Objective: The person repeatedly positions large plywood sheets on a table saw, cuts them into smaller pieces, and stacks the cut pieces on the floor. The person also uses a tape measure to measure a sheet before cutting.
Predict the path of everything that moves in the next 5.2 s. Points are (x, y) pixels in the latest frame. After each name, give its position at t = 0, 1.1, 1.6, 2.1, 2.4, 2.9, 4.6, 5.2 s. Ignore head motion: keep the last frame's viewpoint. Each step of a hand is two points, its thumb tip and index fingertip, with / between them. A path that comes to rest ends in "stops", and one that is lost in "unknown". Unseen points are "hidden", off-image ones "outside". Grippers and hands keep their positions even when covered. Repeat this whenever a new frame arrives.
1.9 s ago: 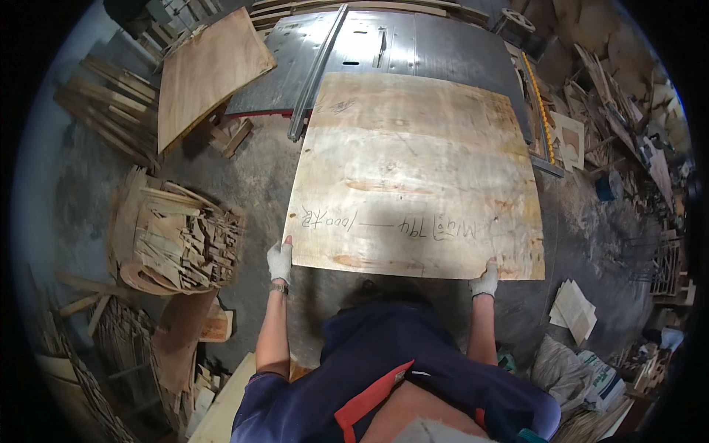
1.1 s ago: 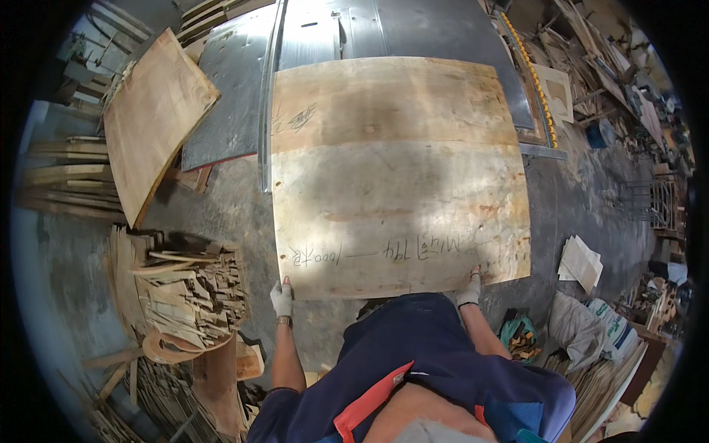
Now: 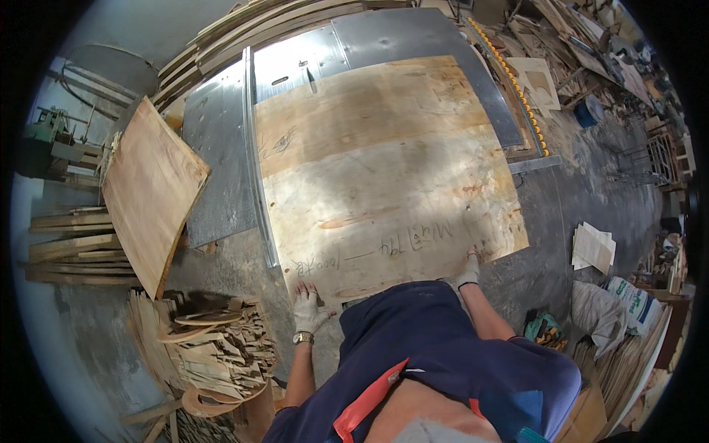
large plywood sheet with handwriting: (382, 172) (367, 115) (361, 94) (357, 84) (353, 75) (348, 65) (378, 46) (422, 104)
cut plywood panel marked 1000: hidden hidden hidden hidden hidden hidden (287, 63) (294, 142)
left hand: (330, 309)/(311, 284) (307, 234)/(292, 205) (298, 203)/(288, 175) (287, 167)/(284, 158) (277, 142)/(274, 141) (281, 134)/(276, 124) (266, 80)/(264, 68) (286, 215)/(280, 200)
right hand: (473, 246)/(461, 242) (403, 205)/(398, 188) (395, 172)/(388, 153) (385, 146)/(380, 129) (379, 131)/(373, 115) (373, 110)/(368, 95) (422, 69)/(422, 71) (432, 186)/(430, 185)

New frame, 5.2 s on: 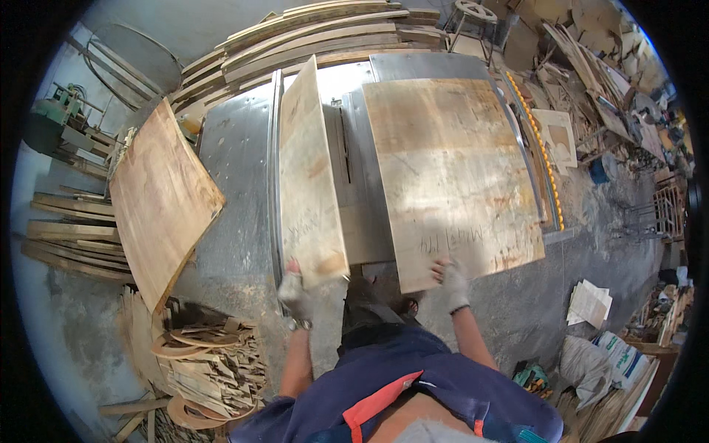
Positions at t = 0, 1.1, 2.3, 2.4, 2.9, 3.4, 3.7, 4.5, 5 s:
large plywood sheet with handwriting: (452, 172) (448, 172) (447, 274) (433, 294) (386, 323) (385, 297) (383, 273) (374, 224) (372, 198)
cut plywood panel marked 1000: (310, 177) (592, 302) stops
left hand: (300, 276)/(295, 261) (368, 244)/(361, 244) (388, 370)/(385, 367) (372, 386)/(370, 382) (326, 393)/(323, 394) (321, 375)/(318, 376) (314, 356)/(314, 359) (332, 343)/(317, 315) (327, 312)/(314, 284)
right hand: (448, 260)/(446, 257) (572, 333)/(569, 329) (526, 326)/(525, 329) (514, 344)/(510, 349) (481, 365)/(475, 370) (473, 357)/(470, 367) (471, 337)/(467, 346) (463, 299)/(462, 303) (419, 302)/(418, 277)

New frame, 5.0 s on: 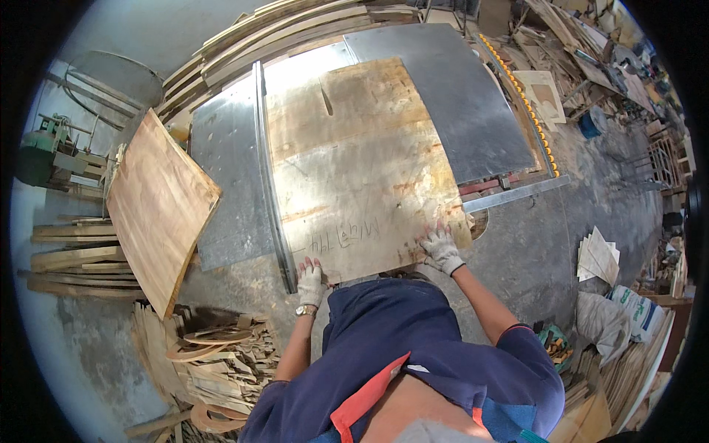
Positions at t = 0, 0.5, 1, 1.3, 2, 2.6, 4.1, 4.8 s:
large plywood sheet with handwriting: (360, 164) (353, 140) (350, 122) (348, 115) (342, 103) (342, 93) (370, 69) (424, 123)
cut plywood panel marked 794: hidden hidden hidden hidden hidden hidden (294, 60) (299, 94)
left hand: (331, 286)/(314, 259) (322, 252)/(307, 225) (318, 229)/(302, 198) (315, 213)/(299, 185) (302, 175)/(295, 164) (300, 161)/(288, 140) (277, 93)/(274, 82) (275, 164)/(274, 149)
right hand: (421, 262)/(417, 236) (417, 223)/(409, 200) (407, 198)/(400, 173) (402, 181)/(395, 158) (393, 155)/(387, 132) (385, 130)/(379, 109) (431, 86)/(428, 90) (492, 188)/(491, 196)

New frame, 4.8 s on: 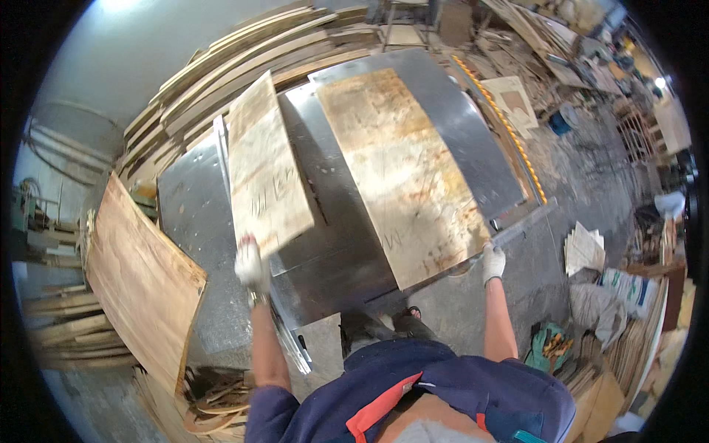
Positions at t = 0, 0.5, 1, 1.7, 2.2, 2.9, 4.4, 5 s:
large plywood sheet with handwriting: (404, 172) (433, 215) (433, 215) (433, 215) (402, 205) (489, 320) (343, 335) (323, 304)
cut plywood panel marked 794: (266, 166) (339, 314) (478, 263) (584, 244) stops
left hand: (254, 249)/(251, 234) (358, 384)/(346, 376) (388, 347)/(386, 334) (396, 348)/(392, 330) (376, 361)/(374, 348) (447, 397)/(449, 370) (334, 400)/(329, 395) (340, 379)/(316, 371)
right hand: (483, 237)/(481, 241) (376, 356)/(378, 345) (465, 335)/(463, 324) (530, 284)/(523, 290) (454, 260)/(450, 259) (499, 389)/(504, 384) (410, 378)/(417, 375) (392, 349)/(400, 349)

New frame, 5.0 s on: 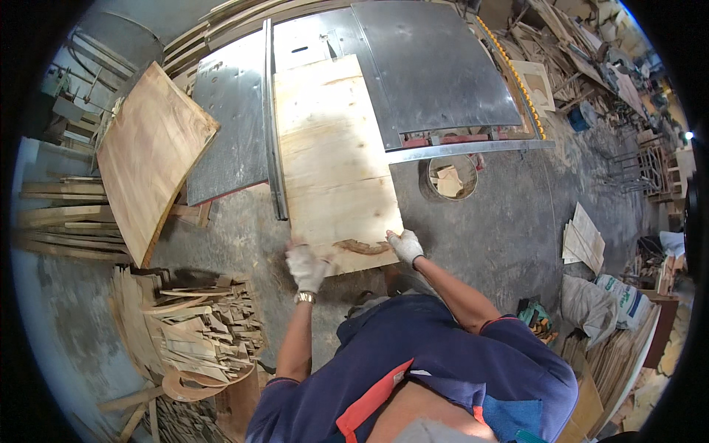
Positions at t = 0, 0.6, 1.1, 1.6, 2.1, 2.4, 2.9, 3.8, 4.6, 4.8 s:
large plywood sheet with handwriting: (332, 161) (339, 103) (331, 75) (330, 58) (324, 52) (323, 43) (321, 32) (325, 19) (305, 6) (305, 5)
left hand: (326, 255)/(304, 240) (329, 223)/(320, 191) (326, 192)/(315, 158) (316, 172)/(302, 141) (310, 147)/(296, 119) (307, 135)/(294, 108) (302, 112)/(290, 90) (300, 101)/(288, 80) (296, 59)/(287, 43) (287, 52)/(286, 38)
right hand: (388, 231)/(395, 239) (381, 213)/(384, 194) (381, 172)/(377, 165) (373, 155)/(370, 142) (386, 147)/(387, 125) (386, 142)/(386, 122) (380, 102)/(376, 95) (358, 80)/(355, 70) (367, 45)/(369, 42) (361, 35)/(366, 40)

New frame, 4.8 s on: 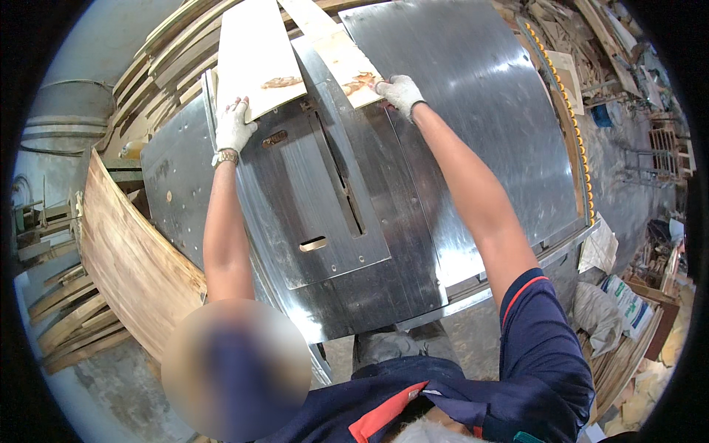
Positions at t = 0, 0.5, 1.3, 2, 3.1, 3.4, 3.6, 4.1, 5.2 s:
large plywood sheet with handwriting: (257, 58) (255, 69) (368, 338) (629, 317) hidden hidden hidden hidden hidden
narrow plywood offcut strip: (336, 50) (395, 111) (452, 249) (452, 249) (397, 357) (393, 399) (384, 428) outside hidden
left hand: (253, 122)/(244, 98) (240, 125)/(237, 116) (381, 393)/(377, 391) (425, 304)/(412, 287) (382, 395)/(371, 387) (389, 432)/(379, 428) outside outside (351, 410)/(355, 405)
right hand: (371, 86)/(379, 90) (461, 205)/(463, 211) (407, 387)/(405, 372) (609, 344)/(608, 330) (443, 331)/(443, 324) (395, 357)/(385, 356) (370, 385)/(368, 383) (359, 411)/(362, 406) (373, 351)/(377, 342)

